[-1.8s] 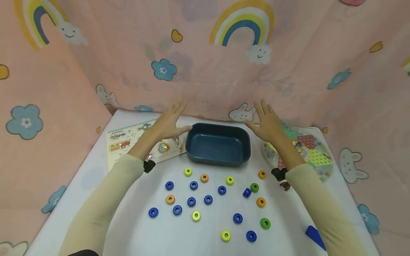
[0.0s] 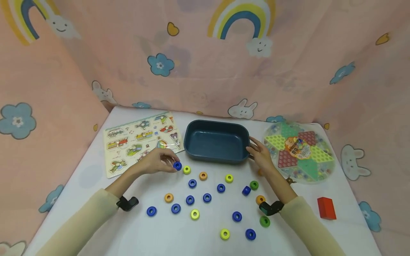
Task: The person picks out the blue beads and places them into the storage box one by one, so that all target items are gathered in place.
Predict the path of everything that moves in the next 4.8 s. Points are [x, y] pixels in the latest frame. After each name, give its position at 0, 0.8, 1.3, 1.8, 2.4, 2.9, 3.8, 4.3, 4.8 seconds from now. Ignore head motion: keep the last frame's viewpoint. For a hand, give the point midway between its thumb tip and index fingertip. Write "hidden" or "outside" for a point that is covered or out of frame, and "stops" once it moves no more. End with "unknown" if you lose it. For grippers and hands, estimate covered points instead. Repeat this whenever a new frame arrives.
blue ring bead: [177, 166] [207, 135] [205, 141] stops
blue ring bead: [151, 211] [151, 211] [151, 211] [151, 211] [150, 213] [152, 207] [205, 129] [207, 149] [207, 149]
left hand: [179, 167] [208, 134] [202, 134] [177, 171] [154, 216] [154, 209] [207, 133] [215, 133] [206, 138]

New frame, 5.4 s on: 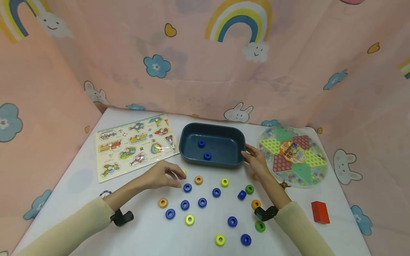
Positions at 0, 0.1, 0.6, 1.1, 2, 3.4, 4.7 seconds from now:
blue ring bead: [170, 213] [170, 213] [170, 214] [173, 195] [214, 130] [202, 151] [202, 151]
blue ring bead: [187, 188] [187, 188] [187, 188] [187, 188] [187, 188] [187, 188] [191, 172]
left hand: [184, 183] [180, 194] [172, 219] [176, 198] [216, 131] [191, 167] [192, 174]

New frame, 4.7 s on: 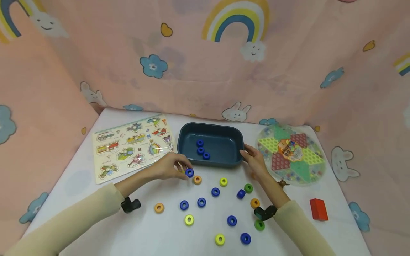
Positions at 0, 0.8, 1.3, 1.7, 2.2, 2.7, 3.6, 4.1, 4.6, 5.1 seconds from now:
blue ring bead: [190, 172] [211, 132] [212, 138] stops
blue ring bead: [184, 205] [184, 205] [184, 205] [184, 205] [184, 205] [183, 209] [201, 150] [214, 140] [210, 144] [210, 144]
left hand: [190, 174] [214, 133] [215, 133] [210, 141] [189, 197] [184, 212] [202, 152] [215, 140] [213, 140] [209, 188]

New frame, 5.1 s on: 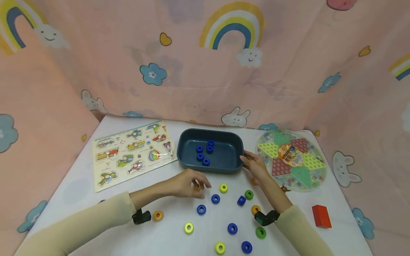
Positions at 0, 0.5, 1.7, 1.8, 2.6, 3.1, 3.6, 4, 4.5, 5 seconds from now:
blue ring bead: [201, 209] [201, 209] [213, 148] [216, 145] [232, 145] stops
blue ring bead: [215, 198] [215, 198] [215, 198] [215, 198] [215, 198] [215, 198] [216, 198] [216, 189] [218, 145] [213, 156]
left hand: [208, 193] [205, 215] [215, 150] [218, 146] [221, 141] [220, 175] [219, 201] [218, 192] [220, 148] [225, 143]

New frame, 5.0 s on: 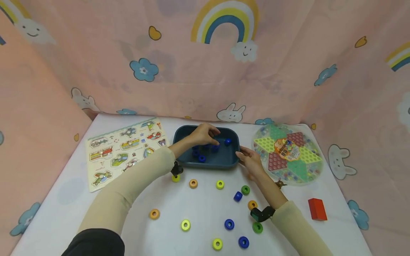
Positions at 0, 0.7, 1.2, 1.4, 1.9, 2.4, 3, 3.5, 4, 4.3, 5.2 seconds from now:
blue ring bead: [238, 196] [238, 196] [238, 196] [238, 196] [235, 197] [232, 188] [220, 142] [210, 150] stops
left hand: [220, 139] [182, 131] [176, 143] stops
right hand: [239, 149] [239, 149] [241, 149] [243, 162] [235, 198] [233, 189] [221, 143] [220, 140] [227, 150] [232, 172] [227, 229]

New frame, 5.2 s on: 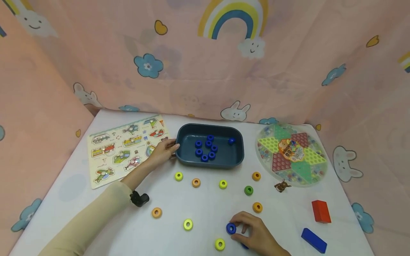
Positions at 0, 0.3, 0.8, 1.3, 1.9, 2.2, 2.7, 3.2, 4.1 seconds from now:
blue ring bead: [231, 228] [231, 222] [229, 164] [223, 139] [225, 144] stops
blue ring bead: [245, 245] [245, 245] [245, 245] [245, 245] [245, 245] [245, 245] [245, 245] [246, 245] [229, 160]
right hand: [231, 230] [232, 223] [231, 166] [224, 140] [228, 141] [237, 162] [243, 226] [246, 246] [229, 161]

